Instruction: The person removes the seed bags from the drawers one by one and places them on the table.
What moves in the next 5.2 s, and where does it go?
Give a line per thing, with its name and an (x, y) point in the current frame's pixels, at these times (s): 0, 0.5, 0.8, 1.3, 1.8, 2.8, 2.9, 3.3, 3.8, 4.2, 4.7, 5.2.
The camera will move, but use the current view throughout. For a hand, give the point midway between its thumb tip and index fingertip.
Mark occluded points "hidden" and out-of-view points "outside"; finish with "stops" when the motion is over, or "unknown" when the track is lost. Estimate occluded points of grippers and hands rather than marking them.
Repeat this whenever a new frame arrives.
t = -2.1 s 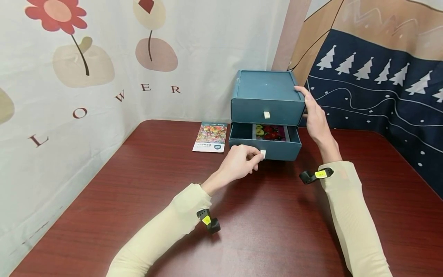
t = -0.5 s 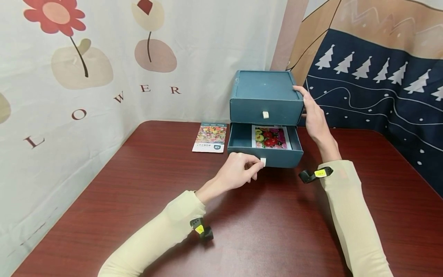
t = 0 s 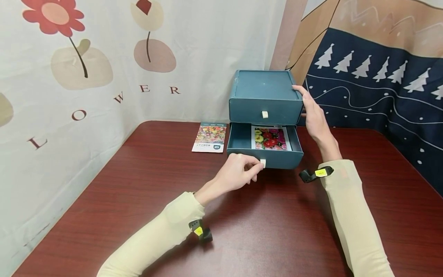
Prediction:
teal lower drawer: (265, 150) (265, 152) (265, 153) (265, 154) (265, 156) (265, 158) (265, 158) (266, 160) (266, 161) stops
left hand: (257, 171) (257, 172) (257, 174) (258, 177) (258, 178) (256, 183) (256, 183) (257, 185) (258, 187) (258, 188) (257, 192) (257, 193)

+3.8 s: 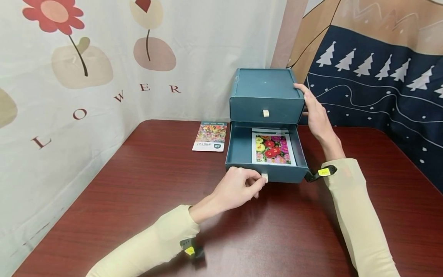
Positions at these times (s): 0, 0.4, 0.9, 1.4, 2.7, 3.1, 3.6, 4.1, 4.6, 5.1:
left hand: (259, 187) (259, 188) (258, 191) (257, 192) (255, 164) (255, 155) (252, 143) stops

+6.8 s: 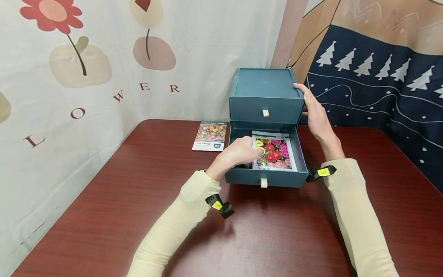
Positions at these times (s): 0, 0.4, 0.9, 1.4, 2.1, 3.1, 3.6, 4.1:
white seed packet with red, pink and yellow flowers: (273, 151) (273, 148) (271, 146) (270, 144) (272, 143) (265, 149) (258, 147) (253, 142)
left hand: (253, 155) (255, 152) (256, 147) (255, 143) (253, 141) (244, 143) (237, 141) (231, 137)

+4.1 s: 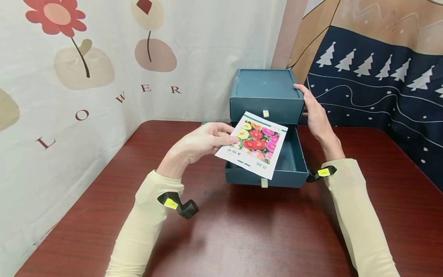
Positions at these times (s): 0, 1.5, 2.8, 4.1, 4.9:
white seed packet with red, pink and yellow flowers: (253, 143) (222, 117) (196, 102) (189, 109) (187, 110)
left hand: (232, 138) (199, 120) (174, 108) (168, 112) (167, 114)

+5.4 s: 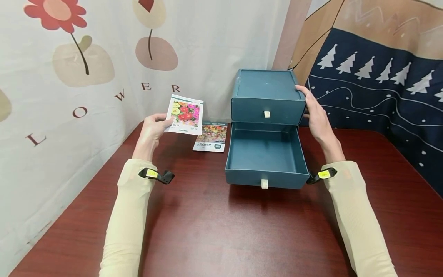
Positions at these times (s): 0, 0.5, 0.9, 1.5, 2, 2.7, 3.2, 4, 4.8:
white seed packet with red, pink and yellow flowers: (185, 115) (182, 123) (184, 126) (184, 131) stops
left hand: (165, 118) (164, 124) (165, 127) (166, 131) (164, 134) (164, 137) (164, 137) (162, 137) (167, 125)

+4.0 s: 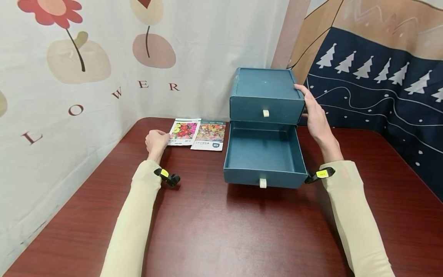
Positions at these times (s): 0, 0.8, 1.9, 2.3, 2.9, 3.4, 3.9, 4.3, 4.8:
left hand: (160, 136) (165, 123) (180, 114) (186, 111) (195, 109) (205, 111) (214, 113) (220, 115) (229, 122)

